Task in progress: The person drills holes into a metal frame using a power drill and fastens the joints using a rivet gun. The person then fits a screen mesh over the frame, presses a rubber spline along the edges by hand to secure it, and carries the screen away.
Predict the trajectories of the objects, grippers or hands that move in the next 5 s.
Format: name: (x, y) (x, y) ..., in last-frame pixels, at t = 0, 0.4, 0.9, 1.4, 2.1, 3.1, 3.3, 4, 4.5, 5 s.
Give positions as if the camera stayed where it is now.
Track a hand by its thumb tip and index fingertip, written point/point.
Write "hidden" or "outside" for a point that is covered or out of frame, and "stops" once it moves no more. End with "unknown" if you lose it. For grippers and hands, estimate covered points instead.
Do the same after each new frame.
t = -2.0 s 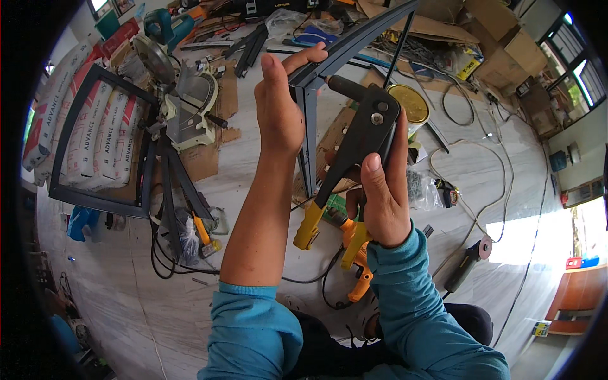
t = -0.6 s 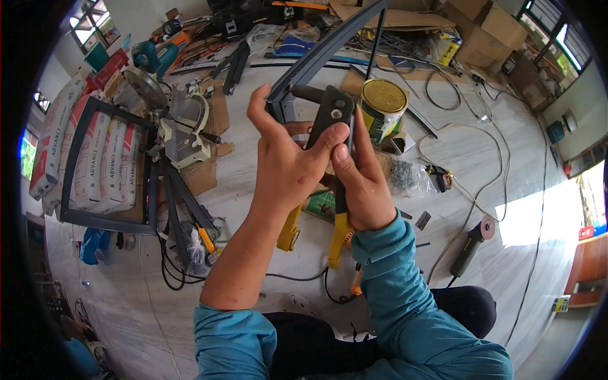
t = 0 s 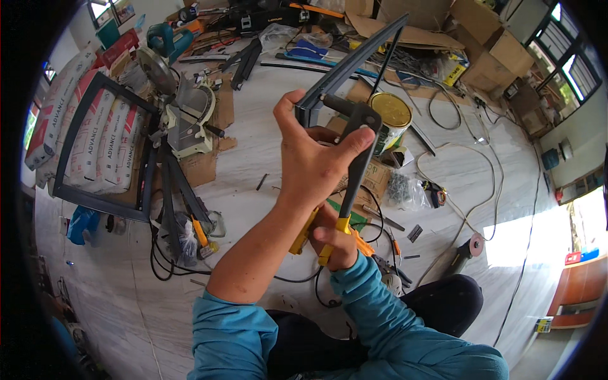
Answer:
dark grey metal frame: (342, 71) (337, 71) (345, 73) (350, 71) (332, 58) (304, 133) (260, 134) (277, 66) (250, 54) (240, 49)
black rivet gun with yellow handles: (357, 166) (362, 156) (356, 167) (365, 167) (411, 90) (406, 217) (400, 219) (408, 208) stops
orange power drill: (362, 244) (362, 244) (362, 244) (362, 244) (362, 244) (362, 244) (362, 244) (362, 244) (349, 235) (356, 241)
left hand: (372, 132)/(306, 100) (372, 134)/(311, 97) (374, 139)/(312, 99) (371, 133)/(312, 98) (295, 93)/(275, 79) outside (182, 19)/(167, 17) (190, 75)/(182, 61) (342, 67)/(328, 50) (336, 67)/(317, 48)
right hand: (323, 232)/(297, 203) (335, 239)/(324, 222) (304, 231)/(297, 206) (326, 242)/(305, 202) (389, 124)/(383, 118) (402, 247)/(404, 233) (408, 237)/(411, 222) (417, 201)/(420, 192) (353, 259)/(352, 258) (352, 261)/(361, 262)

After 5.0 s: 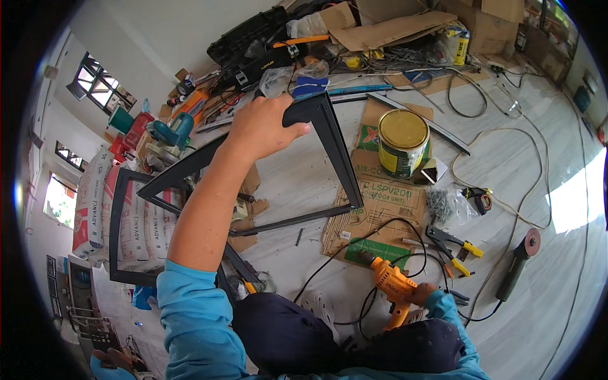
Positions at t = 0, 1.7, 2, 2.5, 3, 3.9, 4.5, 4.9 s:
dark grey metal frame: (204, 157) (210, 151) (214, 148) (215, 144) (228, 141) (221, 142) stops
orange power drill: (393, 282) (391, 280) (395, 274) (437, 230) (364, 224) (351, 224) (314, 224) (312, 226)
left hand: (304, 132)/(280, 115) (300, 116)/(274, 108) (308, 115)/(283, 108) (307, 111)/(288, 101) (315, 111)/(293, 99) (311, 112)/(285, 101) (305, 121)/(285, 101) (306, 121)/(286, 101)
right hand: (398, 297)/(409, 294) (396, 303)/(401, 303) (409, 290)/(397, 292) (446, 294)/(433, 260) (359, 296)/(384, 266) (350, 295)/(389, 259) (326, 289)/(360, 255) (321, 290)/(361, 256)

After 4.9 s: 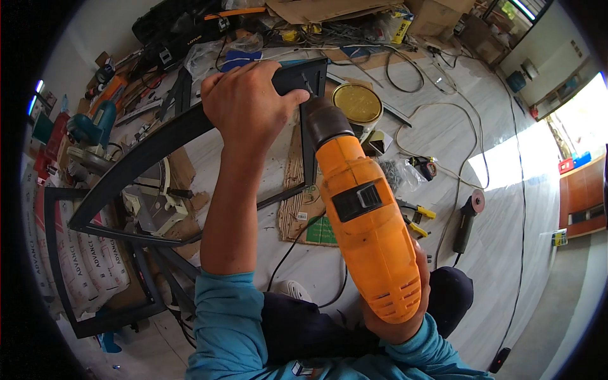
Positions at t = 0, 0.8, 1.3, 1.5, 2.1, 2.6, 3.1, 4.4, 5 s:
dark grey metal frame: (182, 129) (184, 130) (184, 133) (185, 133) (180, 121) (157, 144) (314, 123) (318, 136) (318, 135)
orange power drill: (366, 220) (371, 222) (369, 221) (370, 220) (388, 224) (477, 173) (377, 243) (368, 249) (368, 249)
clear plastic bag of rivets: (401, 176) (401, 176) (401, 176) (401, 176) (401, 176) (401, 176) (401, 176) (417, 170) (423, 169)
left hand: (296, 93)/(273, 66) (297, 92)/(272, 67) (294, 93)/(273, 68) (293, 93)/(272, 71) (294, 84)/(268, 60) (299, 86)/(298, 64) (296, 98)/(272, 74) (306, 102)/(280, 90) (306, 100)/(278, 89)
right hand: (354, 284)/(412, 239) (357, 286)/(415, 241) (357, 287)/(410, 237) (358, 288)/(408, 238) (374, 288)/(409, 251) (473, 227)/(471, 200) (389, 262)/(374, 259) (411, 175)/(410, 175) (396, 187)/(395, 189)

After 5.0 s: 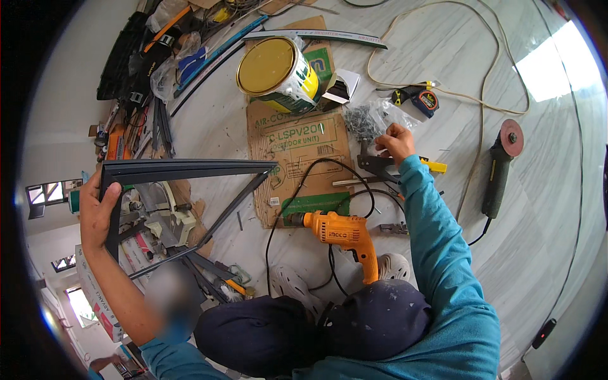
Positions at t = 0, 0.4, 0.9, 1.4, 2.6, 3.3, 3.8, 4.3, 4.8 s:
dark grey metal frame: (176, 169) (175, 170) (173, 169) (172, 167) (174, 167) (177, 169) (102, 257) (121, 235) (120, 216)
black rivet gun with yellow handles: (380, 167) (380, 167) (380, 167) (380, 167) (380, 167) (380, 184) (383, 194) (222, 334) (152, 282)
left hand: (117, 184)/(118, 169) (118, 185)/(120, 169) (118, 185)/(119, 169) (117, 182)/(119, 167) (115, 179)/(117, 166) (119, 182)/(119, 167) (136, 170)/(133, 149) (128, 170)/(129, 164) (133, 155)/(132, 145)
right hand: (377, 139)/(379, 141) (375, 144)/(373, 139) (368, 135)/(367, 130) (368, 135)/(368, 127) (360, 146)/(358, 140) (382, 178)/(374, 169) (402, 179)/(396, 171) (293, 312)/(312, 266) (193, 262)/(215, 185)

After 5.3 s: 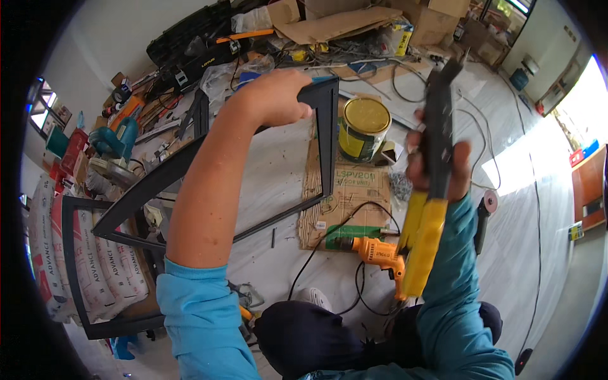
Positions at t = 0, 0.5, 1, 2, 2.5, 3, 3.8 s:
dark grey metal frame: (181, 163) (192, 152) (196, 150) (207, 142) (208, 135) (203, 150) (203, 137)
black rivet gun with yellow handles: (435, 171) (358, 152) (339, 150) (330, 146) (334, 141) (331, 151) (330, 140)
left hand: (309, 111)/(304, 89) (315, 106)/(293, 101) (318, 106)/(294, 101) (341, 102)/(290, 99) (331, 101)/(285, 96) (338, 109)/(290, 101) (328, 101)/(284, 93)
right hand: (474, 147)/(424, 115) (354, 161)/(377, 128) (328, 167)/(360, 130) (306, 188)/(318, 172) (338, 209)/(359, 174) (314, 205)/(321, 174) (344, 219)/(350, 181)

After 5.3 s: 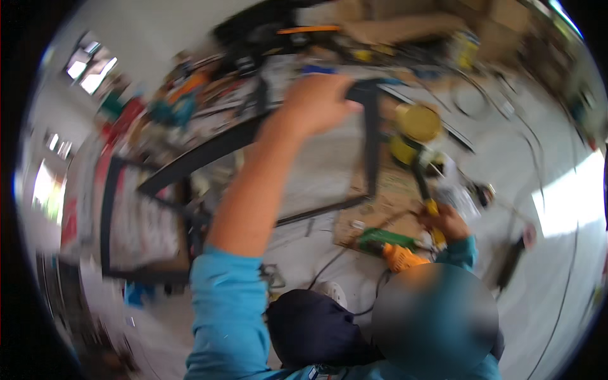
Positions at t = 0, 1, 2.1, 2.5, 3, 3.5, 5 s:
dark grey metal frame: (228, 141) (270, 137) (305, 164) (290, 148) (292, 132) (303, 118) (296, 159)
black rivet gun with yellow handles: (425, 195) (440, 205) stops
left hand: (358, 109)/(348, 88) (224, 171)/(205, 149) (139, 231)/(133, 222) (127, 209)/(128, 211) (127, 200)/(126, 200) (138, 197)/(141, 199) (237, 277)/(243, 292)
right hand: (424, 219)/(420, 213) (433, 175)/(435, 164) (415, 151)/(416, 129) (404, 125)/(410, 110) (394, 129)/(397, 106) (370, 154)/(374, 152) (363, 175)/(369, 173)

